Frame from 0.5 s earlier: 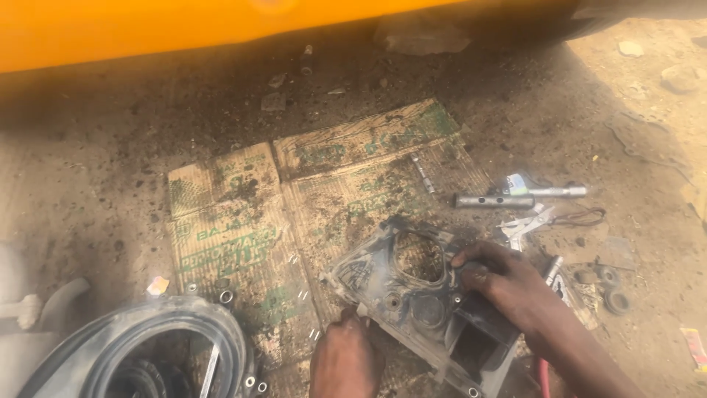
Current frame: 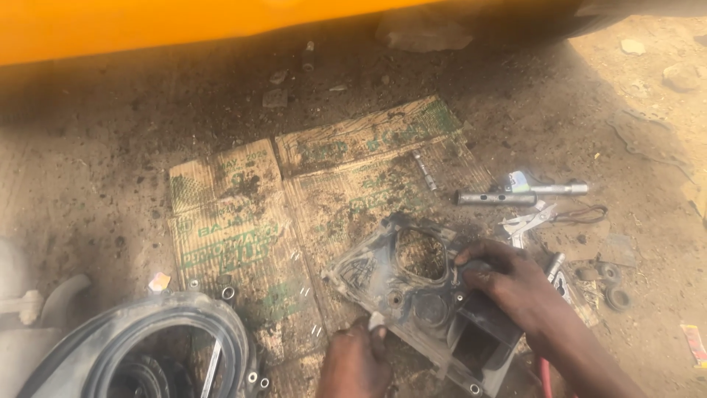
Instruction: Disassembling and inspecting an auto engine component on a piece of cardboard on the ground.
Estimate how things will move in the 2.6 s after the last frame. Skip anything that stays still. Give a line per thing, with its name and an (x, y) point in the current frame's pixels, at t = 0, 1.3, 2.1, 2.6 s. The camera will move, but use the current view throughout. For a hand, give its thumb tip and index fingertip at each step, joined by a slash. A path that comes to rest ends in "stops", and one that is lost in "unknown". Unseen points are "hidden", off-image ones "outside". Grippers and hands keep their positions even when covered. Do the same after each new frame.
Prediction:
small pale scraper blade: (377, 322) (375, 323) (391, 339) (378, 322)
left hand: (378, 331)/(372, 325) (377, 330)/(371, 335) (387, 345)/(384, 343) (381, 364)/(377, 355)

